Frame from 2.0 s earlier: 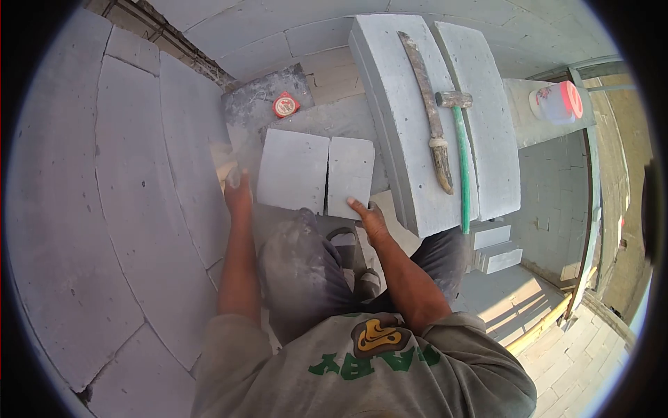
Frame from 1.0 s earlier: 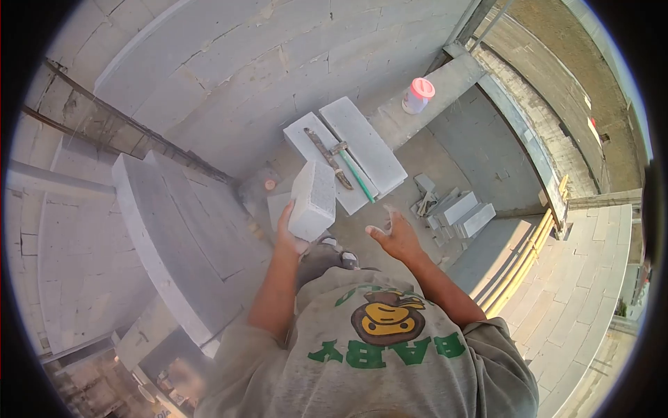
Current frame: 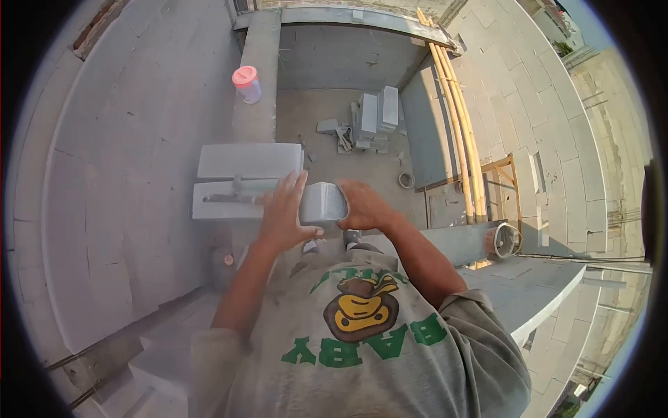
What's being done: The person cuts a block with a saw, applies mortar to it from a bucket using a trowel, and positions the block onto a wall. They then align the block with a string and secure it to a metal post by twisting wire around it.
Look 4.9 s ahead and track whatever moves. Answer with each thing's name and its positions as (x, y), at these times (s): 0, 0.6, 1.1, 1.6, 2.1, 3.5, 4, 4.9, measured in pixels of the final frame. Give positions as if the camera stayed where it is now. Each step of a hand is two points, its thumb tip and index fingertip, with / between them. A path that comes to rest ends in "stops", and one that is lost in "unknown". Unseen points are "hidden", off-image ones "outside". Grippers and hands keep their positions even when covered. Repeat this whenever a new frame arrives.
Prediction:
small cut white concrete block: (324, 204) (394, 198) (458, 207) (484, 207) (502, 226) (493, 224) (498, 222) (522, 219)
left hand: (317, 230)/(300, 172) (395, 202)/(377, 175) (461, 202)/(446, 183) (491, 205)/(477, 191) (507, 227)/(502, 214) (498, 224)/(492, 212) (503, 223)/(496, 212) (520, 217)/(525, 210)
right hand: (341, 223)/(337, 186) (438, 232)/(440, 230) (477, 255)/(474, 260) (488, 260)/(485, 265) (506, 243)/(503, 248) (505, 246)/(504, 245) (506, 249)/(504, 248) (511, 250)/(513, 252)

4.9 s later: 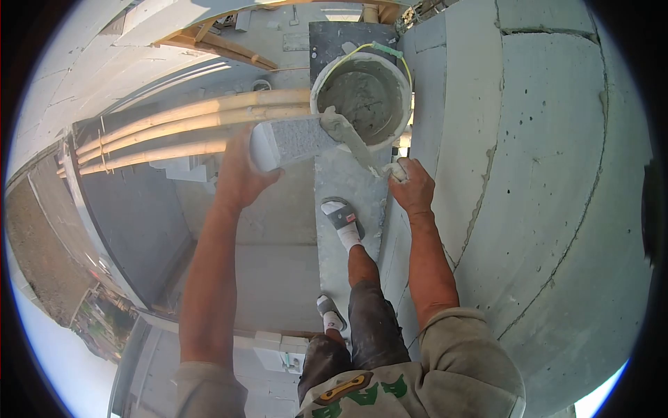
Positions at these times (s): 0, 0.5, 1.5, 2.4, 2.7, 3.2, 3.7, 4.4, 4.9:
small cut white concrete block: (287, 143) (271, 150) (312, 134) (283, 161) (277, 166) (285, 187) (286, 172) (299, 180) (253, 181)
mortar trowel: (362, 154) (322, 190) (358, 178) (336, 177) (321, 191) (368, 164) (354, 181) (352, 154) (334, 210)
left hand: (277, 174)/(251, 124) (274, 180)/(250, 128) (313, 164)/(294, 110) (287, 191)/(258, 138) (283, 190)/(254, 148) (244, 189)/(251, 182) (247, 174)/(255, 171) (250, 192)/(272, 185) (212, 207)/(239, 195)
right hand: (392, 173)/(400, 161) (359, 213)/(366, 196) (382, 201)/(389, 191) (369, 197)/(372, 180) (360, 206)/(366, 194) (373, 205)/(380, 198) (382, 214)/(390, 197) (381, 187)/(391, 172) (377, 220)/(379, 203)

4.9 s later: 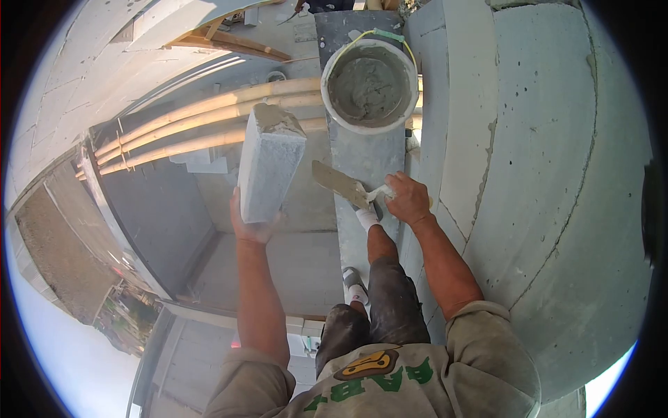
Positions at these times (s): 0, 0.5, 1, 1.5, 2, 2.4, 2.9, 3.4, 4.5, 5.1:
small cut white concrete block: (270, 163) (289, 171) (316, 170) (288, 167) (292, 175) (286, 179) (283, 176) (271, 208) outside outside
mortar trowel: (348, 187) (396, 107) (356, 173) (364, 181) (345, 144) (336, 147) (337, 154) (375, 106) hidden hidden
left hand: (232, 188)/(258, 176) (249, 195)/(273, 184) (276, 188)/(305, 184) (244, 187)/(269, 180) (246, 192)/(263, 187) (244, 194)/(255, 190) (249, 189)/(258, 192) (241, 231)/(241, 216) outside outside
right hand: (388, 195)/(390, 178) (372, 157)/(379, 156) (346, 193)/(348, 192) (390, 218)/(393, 205) (387, 170)/(389, 146) (384, 176)/(383, 151) (387, 184)/(389, 162) (387, 134)/(396, 124) outside outside

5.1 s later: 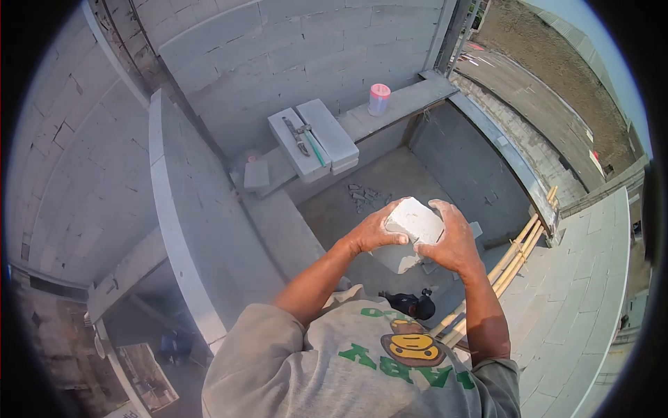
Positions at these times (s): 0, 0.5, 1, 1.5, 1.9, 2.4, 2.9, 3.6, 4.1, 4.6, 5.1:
small cut white concrete block: (407, 232) (299, 191) (238, 145) (196, 116) (173, 88) (164, 63) (154, 63) stops
left hand: (408, 247)/(406, 200) (304, 185)/(303, 160) (224, 134)/(238, 126) (200, 109)/(209, 97) (170, 79)/(183, 76) (155, 98)/(147, 104) (162, 103)/(154, 103) (158, 100)/(155, 104) (157, 101)/(154, 105) (143, 63)/(136, 72) (141, 46)/(129, 60)
right hand: (421, 247)/(435, 203) (312, 187)/(315, 155) (255, 109)/(224, 110) (216, 99)/(199, 107) (188, 71)/(169, 77) (172, 46)/(157, 55) (156, 57)/(147, 61) (154, 63)/(144, 69) stops

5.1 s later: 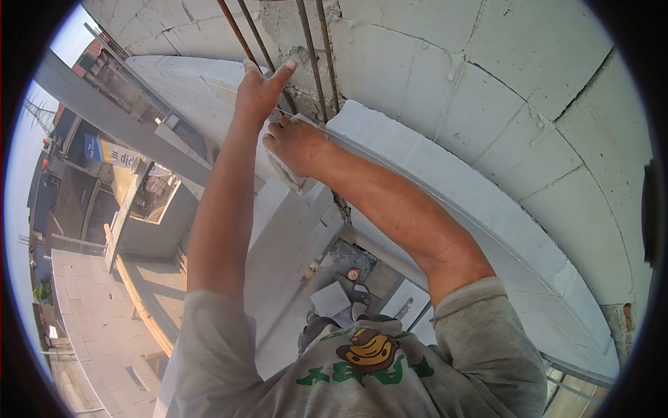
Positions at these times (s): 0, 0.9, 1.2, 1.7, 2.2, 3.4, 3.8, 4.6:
small cut white concrete block: (292, 167) (298, 179) (299, 182) (291, 174) (291, 175) (298, 167) stops
left hand: (294, 65)/(256, 67) (303, 70)/(282, 77) (302, 76)/(280, 81) (280, 97)/(249, 87) (276, 175)/(268, 167) (282, 168)/(274, 171) stops
right hand: (284, 150)/(275, 141) (300, 166)/(282, 158) (302, 170)/(284, 163) (296, 172)/(280, 166) (298, 175)/(278, 166) (302, 160)/(317, 156) stops

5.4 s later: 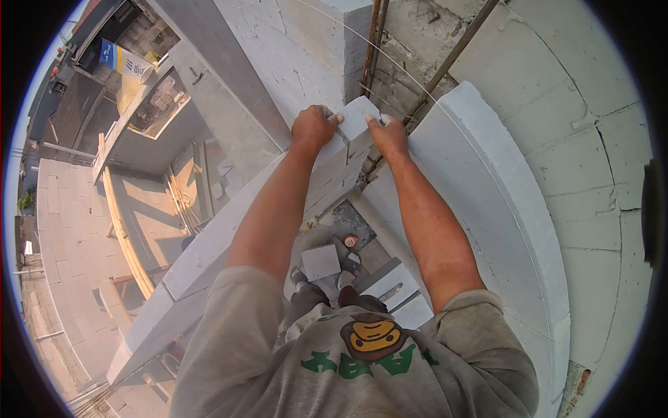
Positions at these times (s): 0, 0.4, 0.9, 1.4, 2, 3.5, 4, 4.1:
left hand: (340, 118)/(327, 119) (341, 119)/(328, 120) (341, 119)/(327, 120) (341, 119)/(326, 120) (342, 118)/(326, 119) (188, 226)/(189, 215) (165, 239)/(164, 231) (164, 237)/(165, 230)

